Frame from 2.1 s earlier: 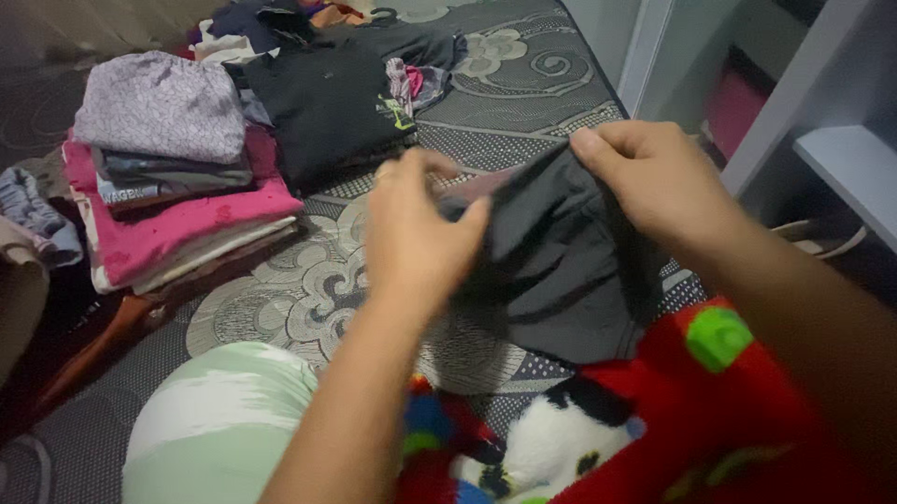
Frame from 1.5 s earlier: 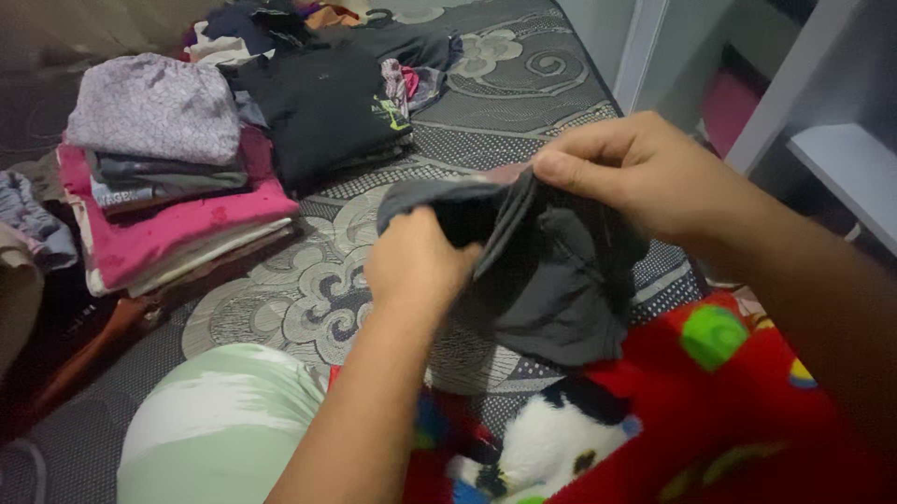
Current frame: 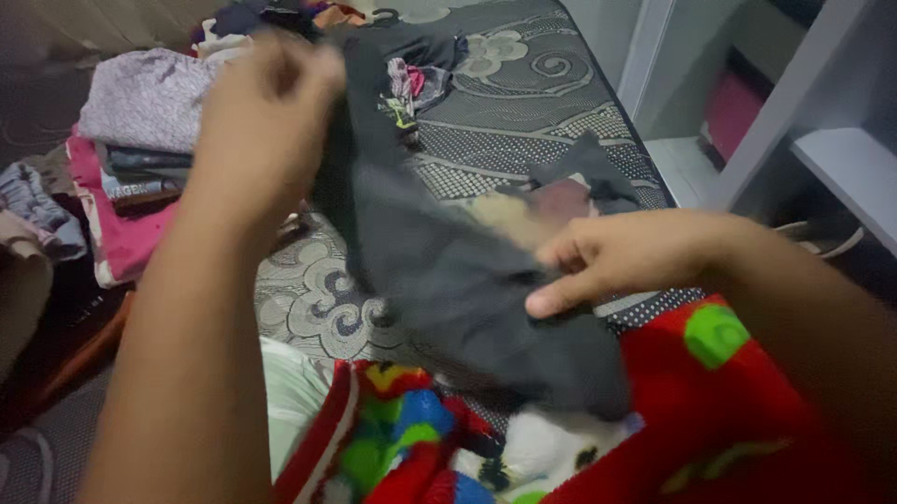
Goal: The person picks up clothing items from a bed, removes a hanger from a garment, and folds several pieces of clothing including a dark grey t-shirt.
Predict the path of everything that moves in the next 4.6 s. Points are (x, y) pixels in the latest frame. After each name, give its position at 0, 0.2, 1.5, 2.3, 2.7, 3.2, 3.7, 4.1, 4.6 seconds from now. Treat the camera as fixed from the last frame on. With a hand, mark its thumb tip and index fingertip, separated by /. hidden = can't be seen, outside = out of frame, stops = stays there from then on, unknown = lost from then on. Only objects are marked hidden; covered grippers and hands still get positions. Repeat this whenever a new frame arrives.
dark grey printed t-shirt: (469, 280) (467, 344) (425, 195) (480, 141) (487, 230) (505, 250) (528, 245) (511, 175) (519, 256)
left hand: (344, 60)/(332, 70) (362, 185)/(339, 195) (445, 242)/(424, 223) (298, 109)/(321, 135) (241, 224)/(263, 238) (342, 192)/(328, 191) (442, 250)/(440, 244) (305, 66)/(291, 62) (469, 247)/(443, 230)
right hand: (533, 299)/(534, 294) (539, 232)/(527, 232) (529, 222)/(532, 221) (678, 67)/(649, 74) (715, 160)/(705, 167) (662, 170)/(677, 148) (602, 145)/(605, 147) (676, 49)/(665, 59) (533, 176)/(526, 166)

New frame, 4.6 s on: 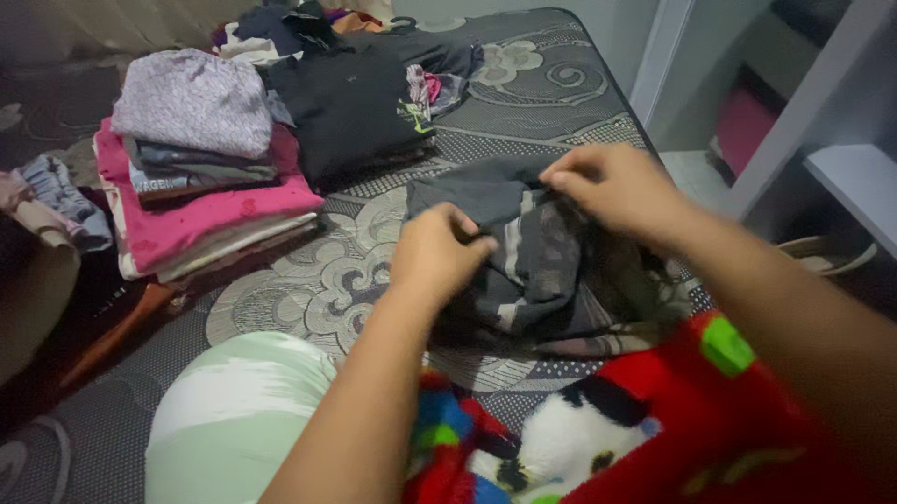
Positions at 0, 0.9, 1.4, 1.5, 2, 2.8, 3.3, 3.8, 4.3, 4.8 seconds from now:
dark grey printed t-shirt: (540, 259) (540, 245) (531, 249) (537, 247) (535, 269) (548, 283) (595, 277) (607, 253) (572, 211) (554, 237)
left hand: (490, 248)/(464, 231) (399, 186)/(379, 180) (518, 277)/(528, 228) (536, 296)/(538, 275) (500, 277)/(491, 267) (459, 300)/(433, 295) (500, 306)/(513, 301) (533, 286)/(477, 264) (354, 151)/(351, 160) (344, 177)/(336, 157)
right hand: (557, 181)/(550, 171) (653, 147)/(654, 141) (588, 249)/(586, 241) (580, 218)/(584, 208) (587, 245)/(598, 224) (650, 240)/(651, 230) (681, 162)/(692, 168) (729, 125)/(732, 123) (834, 115)/(838, 101) (831, 158)/(834, 137)

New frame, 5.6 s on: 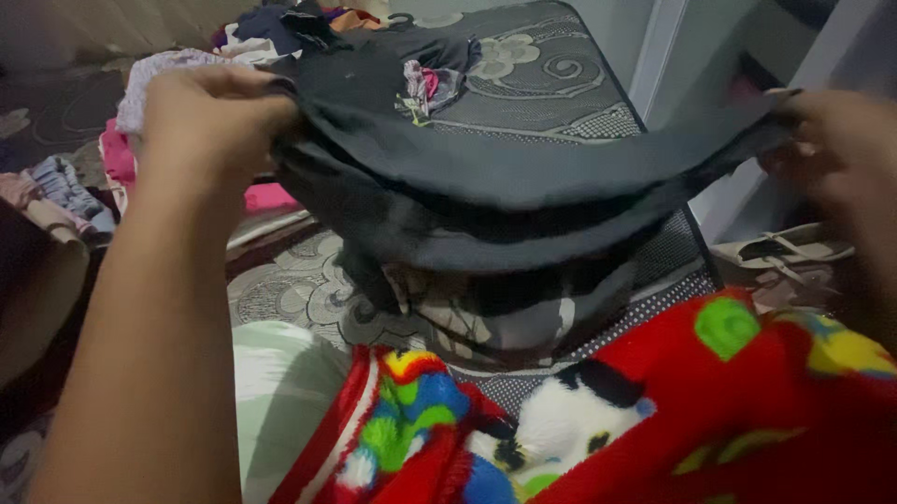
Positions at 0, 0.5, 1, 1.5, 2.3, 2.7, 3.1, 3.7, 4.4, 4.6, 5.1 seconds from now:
dark grey printed t-shirt: (505, 231) (491, 240) (461, 197) (464, 292) outside (480, 130) (505, 152) (528, 203) (551, 200) (569, 169) (577, 189)
left hand: (280, 95)/(267, 79) (261, 107)/(233, 108) outside/(170, 1) (347, 281)/(326, 264) outside (296, 198)/(292, 215) (297, 216)/(301, 203) (470, 277)/(454, 293) (457, 264)/(473, 238) (403, 176)/(400, 159) (281, 236)/(278, 210)
right hand: (775, 107)/(775, 108) (763, 102)/(760, 113) (744, 101)/(740, 114) (579, 258)/(569, 253) outside (731, 163)/(737, 177) (760, 176)/(743, 173) (583, 281)/(576, 239) (647, 247)/(617, 256) (688, 170)/(698, 176) (752, 67)/(763, 80)

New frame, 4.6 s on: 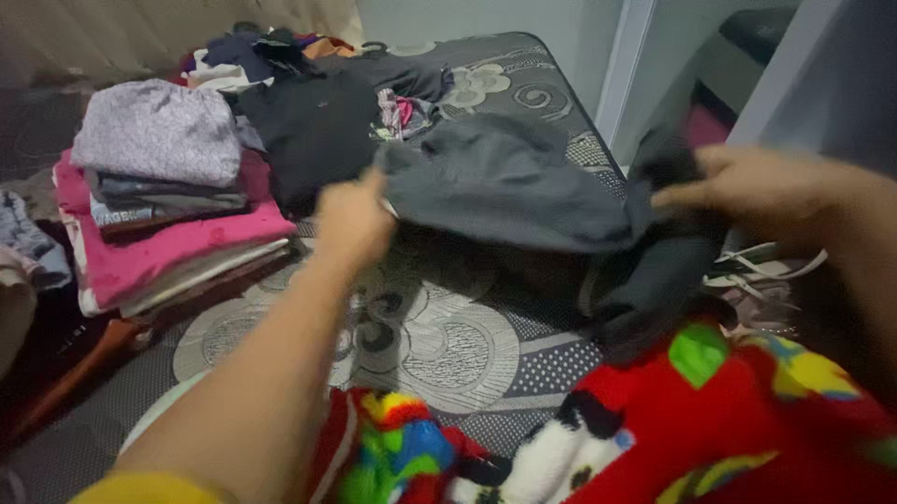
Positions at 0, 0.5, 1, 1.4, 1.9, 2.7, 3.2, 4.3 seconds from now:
dark grey printed t-shirt: (547, 196) (556, 216) (482, 215) (477, 258) (495, 276) (450, 102) (434, 174) (435, 198)
left hand: (381, 202)/(379, 184) (254, 265)/(252, 238) (136, 133)/(152, 129) (271, 274)/(240, 253) (412, 325)/(399, 283) (208, 157)/(200, 141) (311, 317)/(285, 279) (223, 267)/(209, 280)
right hand: (661, 198)/(670, 203) (716, 100)/(726, 112) (715, 127)/(743, 115) (709, 219)/(739, 191) (627, 308)/(625, 300) (691, 138)/(702, 135) (650, 220)/(662, 234) (688, 243)/(705, 252)

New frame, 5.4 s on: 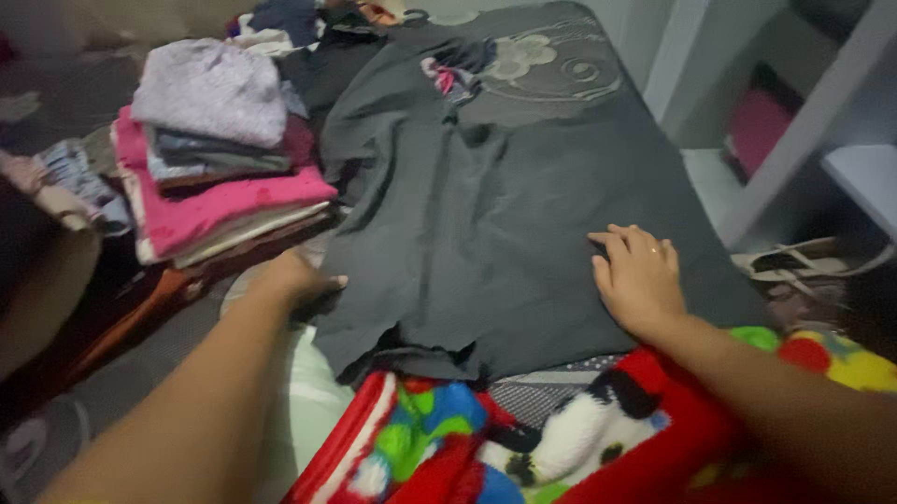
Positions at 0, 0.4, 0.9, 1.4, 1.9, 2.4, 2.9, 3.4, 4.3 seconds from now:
dark grey printed t-shirt: (505, 231) (510, 234) (501, 239) (499, 234) (514, 224) (502, 216) (495, 202) (494, 207) (503, 215)
left hand: (341, 283)/(296, 270) (371, 269)/(358, 258) (288, 277)/(255, 269) (283, 258)/(237, 236) (446, 379)/(440, 323) (226, 267)/(250, 253) (233, 220)/(223, 234) (297, 297)/(280, 294) (250, 281)/(246, 295)
right hand: (592, 260)/(596, 234) (577, 271)/(594, 232) (574, 273)/(594, 234) (576, 270)/(600, 218) (541, 355)/(506, 317) (757, 299)/(755, 297) (776, 182)/(784, 214) (745, 235)/(763, 285) (761, 263)/(773, 280)

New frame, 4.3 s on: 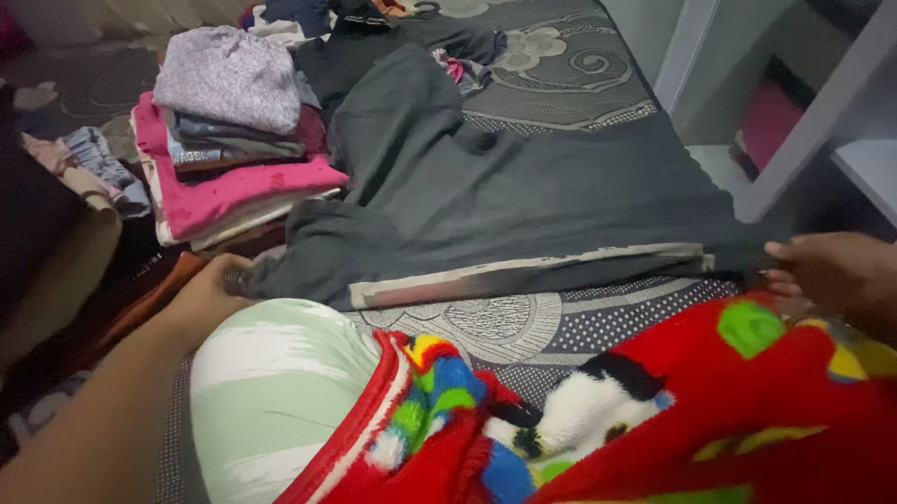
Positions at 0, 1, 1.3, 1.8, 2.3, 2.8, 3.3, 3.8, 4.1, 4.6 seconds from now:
dark grey printed t-shirt: (505, 203) (496, 208) (496, 197) (500, 202) (484, 207) (505, 207) (499, 206) (509, 210) (500, 200) (503, 209)
left hand: (255, 270)/(250, 285) (316, 224)/(293, 224) (284, 131)/(282, 109) (318, 286)/(293, 297) (229, 290)/(224, 275) (307, 243)/(293, 251) (274, 231)/(267, 240) (244, 247)/(239, 252) (252, 236)/(255, 244) (263, 261)/(245, 266)
right hand: (760, 249)/(771, 267) (688, 238)/(681, 213) (703, 193)/(703, 179) (569, 292)/(572, 242) (624, 275)/(614, 262) (718, 235)/(691, 208) (727, 227)/(732, 206) (756, 204)/(779, 233) (765, 221)/(768, 235) (745, 251)/(767, 224)

